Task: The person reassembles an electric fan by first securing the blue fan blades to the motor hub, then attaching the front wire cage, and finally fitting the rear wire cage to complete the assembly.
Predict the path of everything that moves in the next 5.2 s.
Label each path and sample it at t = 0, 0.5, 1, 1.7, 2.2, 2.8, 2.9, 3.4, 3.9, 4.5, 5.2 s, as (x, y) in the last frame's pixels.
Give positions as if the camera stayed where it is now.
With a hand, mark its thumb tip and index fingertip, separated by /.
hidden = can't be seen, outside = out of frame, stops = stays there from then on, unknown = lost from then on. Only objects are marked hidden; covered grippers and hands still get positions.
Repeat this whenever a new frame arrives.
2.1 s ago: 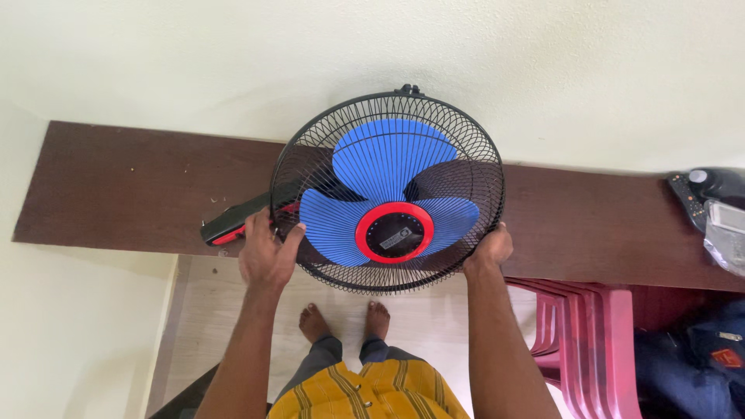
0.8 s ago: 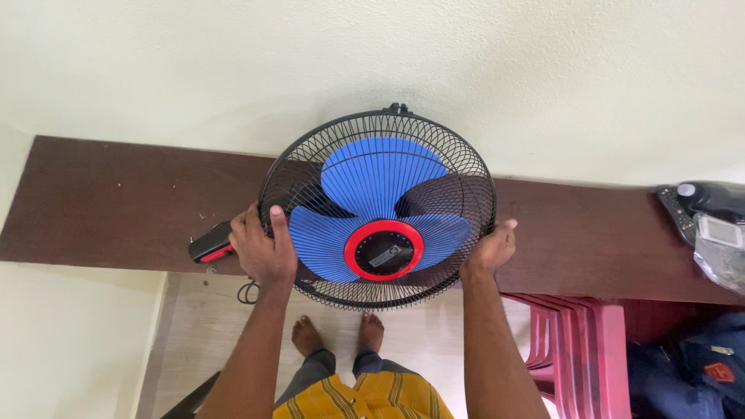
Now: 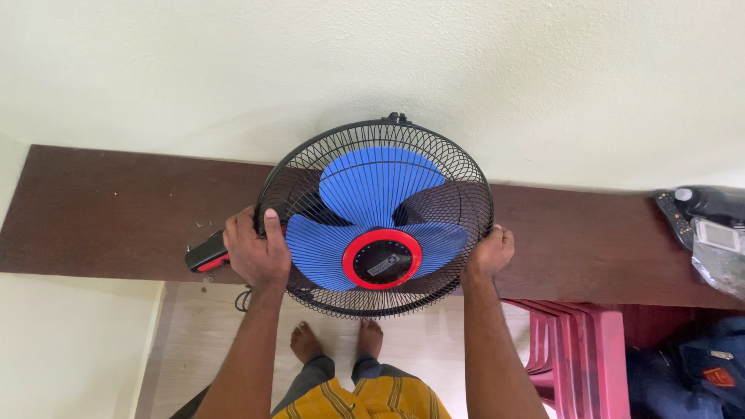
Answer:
left hand: (272, 211)/(254, 208) (273, 172)/(273, 174) (282, 166)/(278, 166) (275, 188)/(274, 184) (272, 190)/(270, 184) (272, 188)/(271, 191) (273, 188)/(270, 193) (258, 205)/(260, 206) (245, 226)/(246, 218) (243, 230)/(256, 227) (240, 195)/(250, 220)
right hand: (498, 227)/(489, 222) (497, 228)/(491, 219) (505, 214)/(489, 222) (501, 223)/(488, 236) (502, 224)/(488, 236) (501, 221)/(488, 230) (500, 220)/(486, 230) (504, 217)/(484, 231) (497, 225)/(483, 235) (499, 228)/(476, 236) (508, 224)/(480, 228)

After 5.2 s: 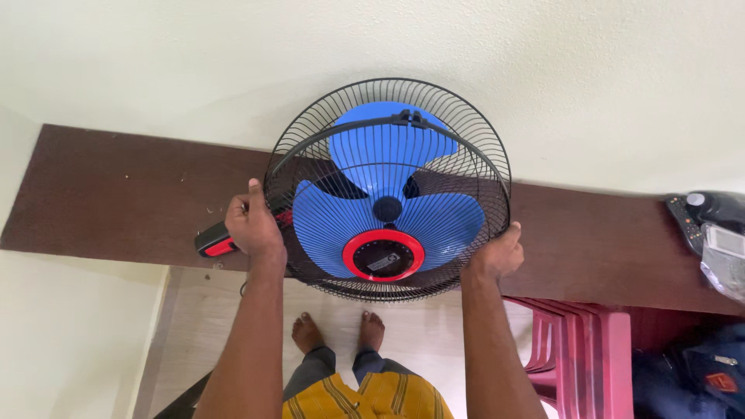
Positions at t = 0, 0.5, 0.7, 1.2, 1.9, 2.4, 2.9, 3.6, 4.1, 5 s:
black wire front cage with red hub: (384, 223) (384, 230) (384, 231) (386, 236) (384, 241) (388, 232) (392, 228) (392, 230) (391, 232) (396, 236)
black plastic cage clamp ring: (387, 208) (383, 215) (383, 217) (387, 223) (383, 232) (386, 222) (389, 218) (389, 219) (390, 221) (399, 219)
fan body with blue blades and rear cage: (387, 209) (382, 212) (382, 216) (380, 222) (382, 225) (374, 234) stops
left hand: (252, 182)/(261, 208) (246, 214)/(256, 234) (252, 217)/(264, 235) (266, 222)/(272, 236) (266, 218)/(269, 234) (265, 205)/(268, 227) (271, 193)/(271, 217) (269, 202)/(271, 223) (271, 202)/(268, 219) (276, 200)/(275, 217)
right hand: (521, 222)/(492, 225) (521, 209)/(499, 218) (521, 209)/(498, 223) (522, 217)/(496, 228) (505, 221)/(495, 240) (513, 212)/(500, 225) (517, 207)/(499, 222) (515, 207)/(499, 224) (517, 213)/(496, 231) (539, 217)/(515, 229)

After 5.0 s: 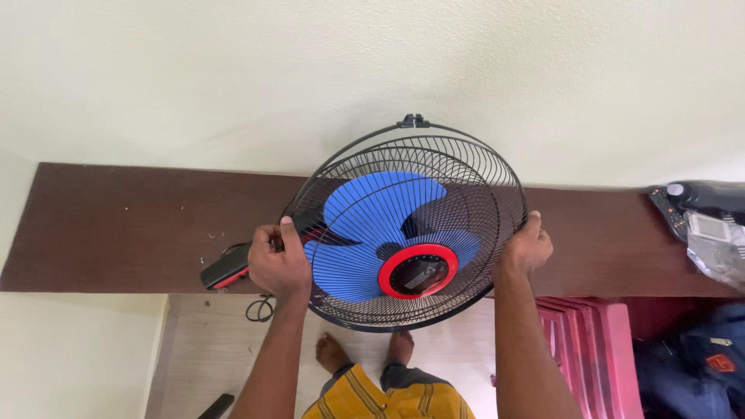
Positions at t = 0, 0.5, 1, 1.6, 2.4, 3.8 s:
black wire front cage with red hub: (413, 241) (490, 222) (547, 211) (630, 211) (552, 175) (561, 165)
black plastic cage clamp ring: (406, 226) (471, 204) (531, 191) (627, 185) (561, 154) (656, 147)
left hand: (286, 218)/(285, 235) (354, 205)/(352, 220) (407, 205)/(405, 213) (500, 150)/(483, 164) (472, 147)/(432, 133) (537, 146)/(517, 140)
right hand: (536, 212)/(514, 225) (611, 188)/(582, 194) (680, 175)/(653, 171) outside (672, 195)/(650, 192) (741, 204)/(723, 199)

